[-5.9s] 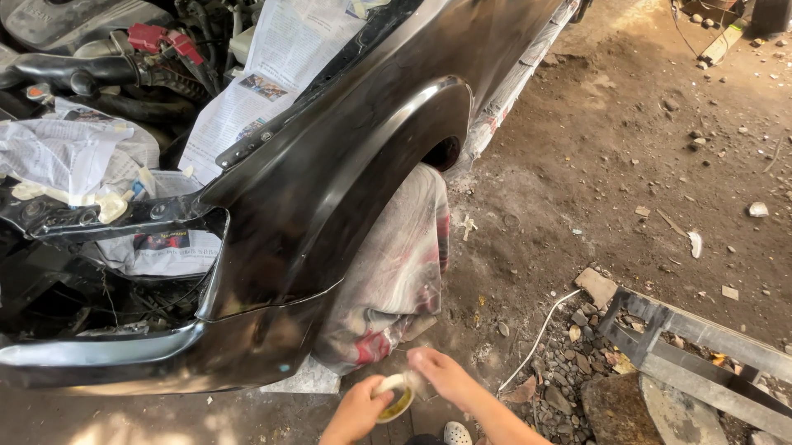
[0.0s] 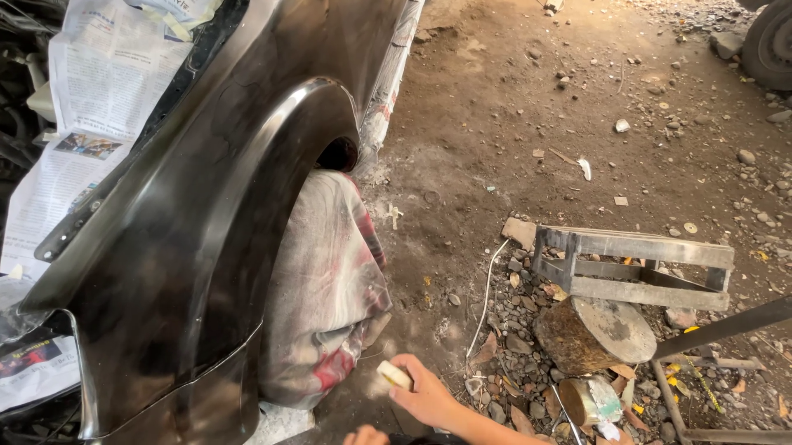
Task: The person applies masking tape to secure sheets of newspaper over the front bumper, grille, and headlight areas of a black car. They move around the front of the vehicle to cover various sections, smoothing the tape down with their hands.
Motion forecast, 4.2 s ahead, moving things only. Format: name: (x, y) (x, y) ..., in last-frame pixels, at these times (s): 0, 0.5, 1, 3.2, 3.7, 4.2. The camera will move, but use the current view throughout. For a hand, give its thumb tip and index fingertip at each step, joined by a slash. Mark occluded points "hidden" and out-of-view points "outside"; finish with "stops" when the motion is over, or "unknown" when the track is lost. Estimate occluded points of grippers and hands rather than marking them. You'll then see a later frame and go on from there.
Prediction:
roll of masking tape: (395, 376) (397, 304) (404, 339) (380, 350) (384, 339) (398, 358)
left hand: outside/(364, 424) (353, 388)/(296, 359) (376, 390)/(313, 358) unknown
right hand: (393, 390)/(392, 367) (390, 333)/(390, 287) (403, 361)/(403, 310) (392, 370)/(375, 341) (394, 360)/(380, 340) (408, 362)/(398, 347)

